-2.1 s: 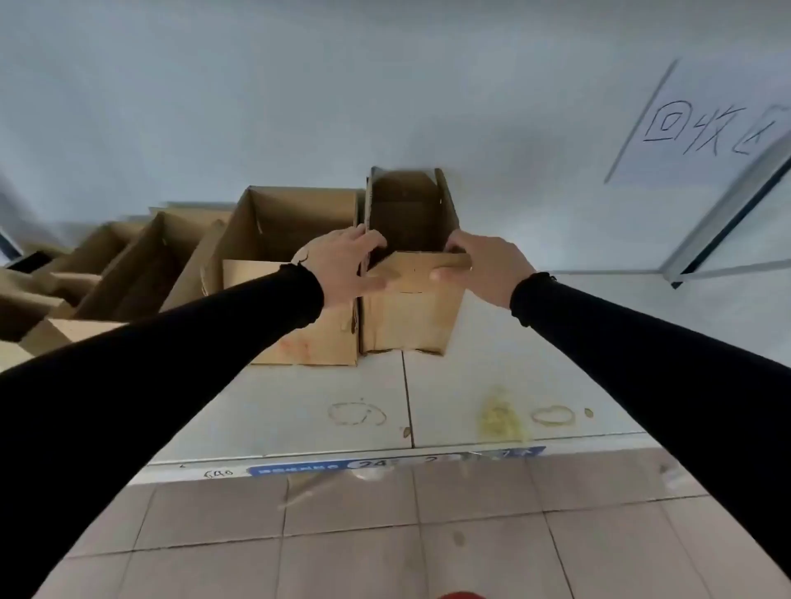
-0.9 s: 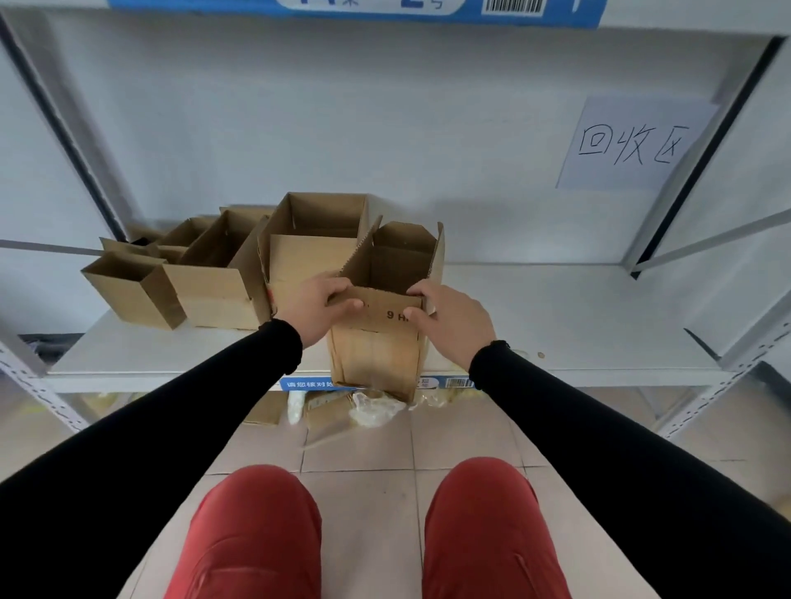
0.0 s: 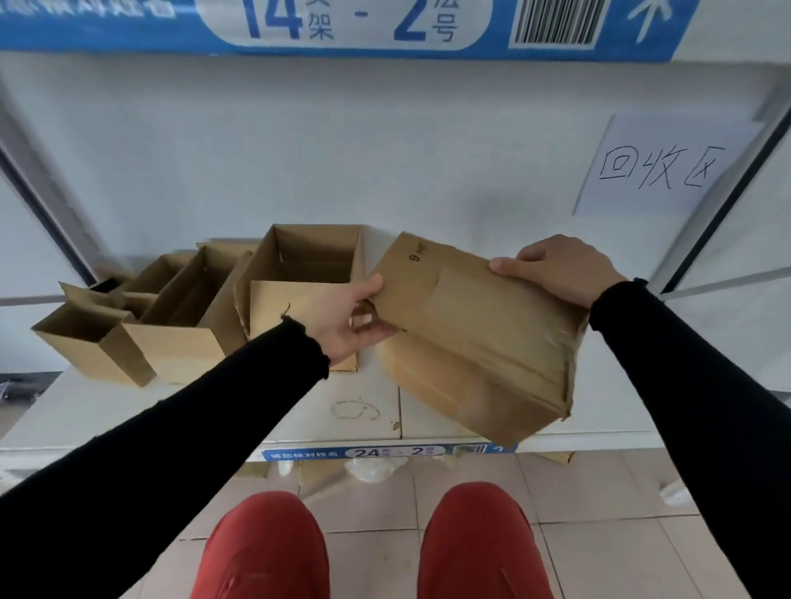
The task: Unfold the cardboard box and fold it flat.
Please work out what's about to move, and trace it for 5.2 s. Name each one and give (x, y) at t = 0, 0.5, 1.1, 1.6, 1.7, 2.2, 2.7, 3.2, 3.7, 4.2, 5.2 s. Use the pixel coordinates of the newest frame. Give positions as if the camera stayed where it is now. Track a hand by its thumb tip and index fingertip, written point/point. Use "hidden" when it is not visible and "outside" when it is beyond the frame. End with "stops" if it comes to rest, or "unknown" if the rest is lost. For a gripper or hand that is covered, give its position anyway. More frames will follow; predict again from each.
plain brown cardboard box: (480, 336) (407, 372) (350, 375) (353, 376) (354, 376) (354, 377) (355, 376) (356, 376) (359, 371) (394, 371) (379, 368)
strip of clear packing tape: hidden hidden hidden hidden hidden hidden hidden (442, 330) (438, 301) (329, 305) (458, 285)
left hand: (387, 283)/(384, 289) (305, 343)/(313, 347) (283, 343)/(243, 295) (423, 355)/(396, 297) (420, 354)/(393, 296) (422, 358)/(394, 298) (421, 360)/(394, 298) (421, 357)/(398, 301) (444, 337)/(396, 284) (351, 337)/(304, 289) (326, 340)/(318, 304)
right hand: (492, 259)/(517, 287) (431, 280)/(439, 281) (416, 347)/(436, 311) (417, 350)/(429, 329) (415, 347)/(430, 313) (411, 345)/(417, 336) (422, 323)/(429, 335) (457, 313)/(441, 326) (438, 296)/(443, 309) (324, 309)/(335, 323) (493, 257)/(484, 257)

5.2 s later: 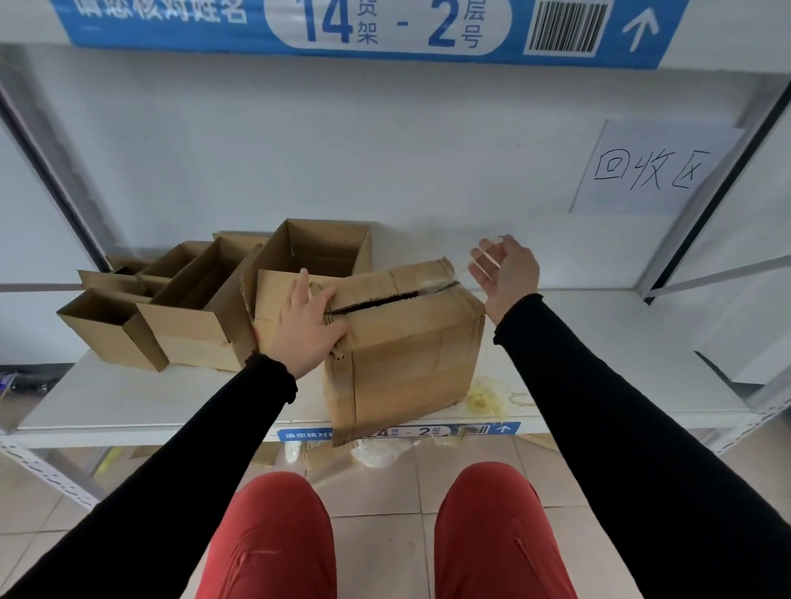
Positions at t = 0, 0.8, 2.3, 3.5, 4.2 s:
plain brown cardboard box: (393, 346) (392, 348) (375, 347) stops
strip of clear packing tape: (467, 269) (417, 289) (477, 307) (484, 401) (477, 400)
left hand: (345, 319)/(336, 286) (416, 337)/(380, 283) (398, 341)/(371, 285) stops
right hand: (499, 243)/(491, 243) (407, 291)/(408, 284) (481, 299)/(479, 299) (490, 401)/(492, 417) (484, 391)/(494, 376)

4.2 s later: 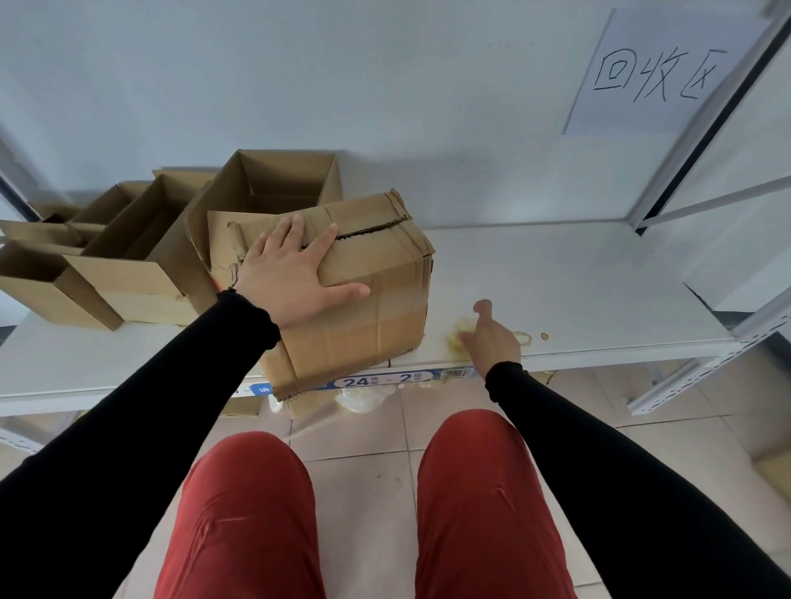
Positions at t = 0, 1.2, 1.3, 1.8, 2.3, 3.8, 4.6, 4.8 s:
plain brown cardboard box: (344, 290) (343, 289) (343, 288) (342, 289) (341, 289) (328, 295) (328, 287) (330, 279)
left hand: (367, 284)/(333, 220) (366, 284)/(332, 221) (367, 285)/(333, 221) (366, 282)/(332, 221) (367, 284)/(333, 221) (276, 244)/(251, 212) (244, 189)/(254, 208) (256, 183)/(266, 200)
right hand: (467, 334)/(477, 318) (453, 333)/(458, 339) (453, 335)/(461, 334) (453, 344)/(461, 359) (457, 345)/(459, 356) (388, 249)/(398, 205) (405, 250)/(393, 270) (418, 248)/(443, 207)

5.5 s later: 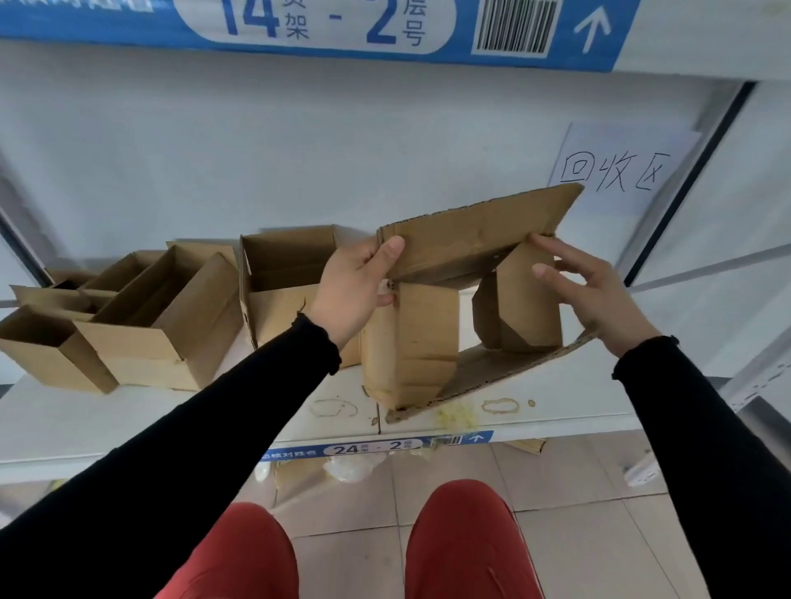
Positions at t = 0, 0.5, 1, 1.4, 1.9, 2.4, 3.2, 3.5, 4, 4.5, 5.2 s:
plain brown cardboard box: (467, 303) (440, 303) (438, 319) (448, 309) (430, 319) (429, 320) (424, 337) (423, 342) (421, 339) (494, 333) (554, 333)
left hand: (398, 239)/(406, 270) (369, 240)/(367, 271) (389, 252)/(386, 283) (398, 259)/(404, 276) (422, 307)/(370, 253) (416, 304)/(360, 255) (415, 363)/(417, 350) (413, 361)/(412, 346) (409, 361)/(407, 338) (451, 361)/(447, 334) (513, 365)/(514, 337)
right hand: (537, 261)/(534, 232) (492, 285)/(493, 256) (482, 289)/(490, 253) (479, 297)/(490, 264) (478, 301)/(495, 316) (506, 321)/(482, 293) (539, 347)/(527, 350) (482, 320)/(494, 306) (428, 351)/(437, 327) (515, 339)/(528, 326) (598, 347)/(617, 345)

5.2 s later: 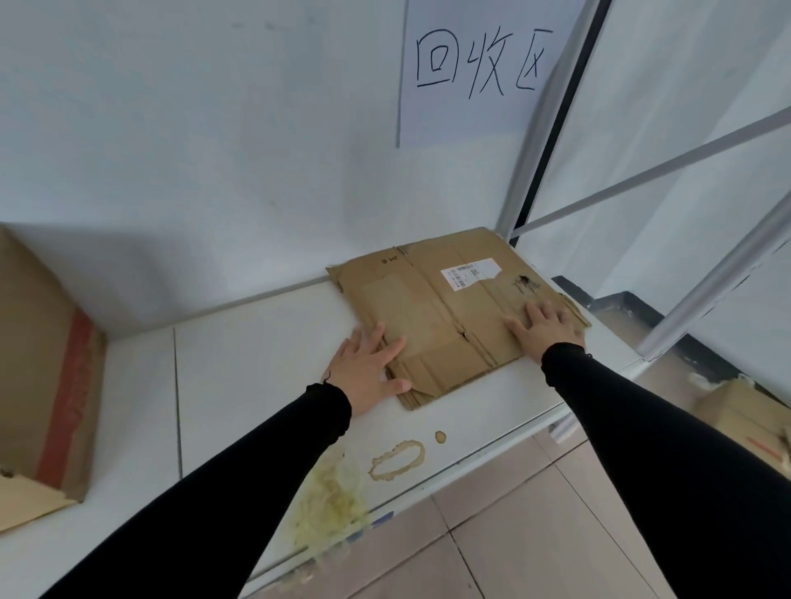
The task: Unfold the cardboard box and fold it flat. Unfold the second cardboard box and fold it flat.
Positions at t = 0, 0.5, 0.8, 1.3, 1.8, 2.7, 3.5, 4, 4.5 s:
cardboard box with red stripe: (43, 377) (43, 377) (43, 377) (43, 377) (67, 361) (144, 364) (151, 404) (157, 403) (160, 401)
strip of clear packing tape: hidden hidden hidden hidden hidden hidden hidden (64, 358) outside
left hand: (408, 378)/(402, 333) (390, 370)/(378, 323) (217, 415)/(202, 331) outside outside outside outside (7, 458)/outside outside
right hand: (509, 316)/(528, 304) (474, 320)/(482, 307) (299, 339)/(303, 302) outside outside outside/(7, 278) outside/(27, 393) (10, 440)/(65, 312) outside/(35, 377)

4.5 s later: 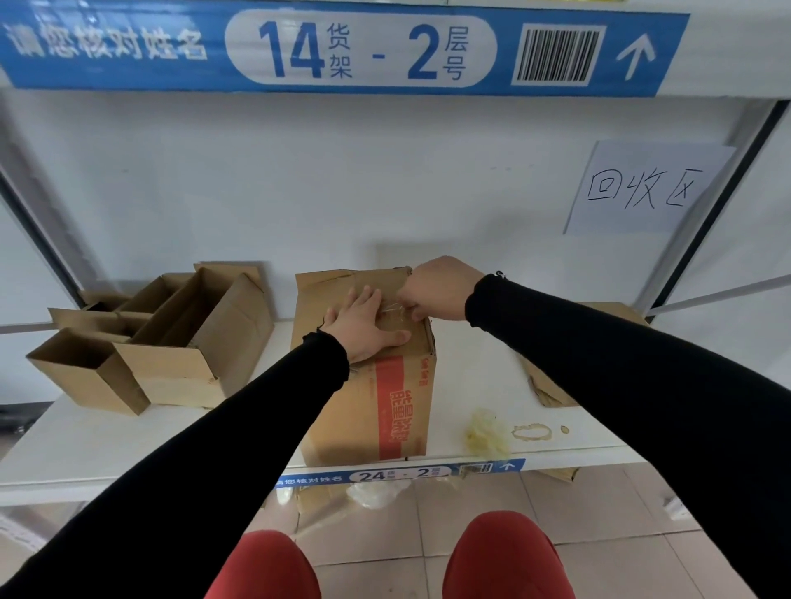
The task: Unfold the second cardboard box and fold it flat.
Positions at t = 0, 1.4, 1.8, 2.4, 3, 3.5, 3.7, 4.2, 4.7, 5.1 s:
strip of clear packing tape: (403, 303) (429, 310) (427, 315) (310, 316) (416, 285) (366, 315) (367, 318) (447, 291) (423, 303) (427, 297)
left hand: (409, 331)/(376, 287) (410, 329)/(374, 280) (408, 318)/(391, 288) (315, 346)/(283, 301) (333, 355)/(288, 321) (339, 348)/(308, 302) (358, 344)/(325, 313) stops
right hand: (413, 308)/(424, 305) (440, 306)/(433, 306) (441, 318)/(432, 317) (308, 314)/(308, 312) (444, 274)/(445, 274) (356, 333)/(357, 305) (362, 323)/(366, 327) (453, 283)/(455, 282) (420, 302)/(427, 325) (431, 295)/(432, 304)

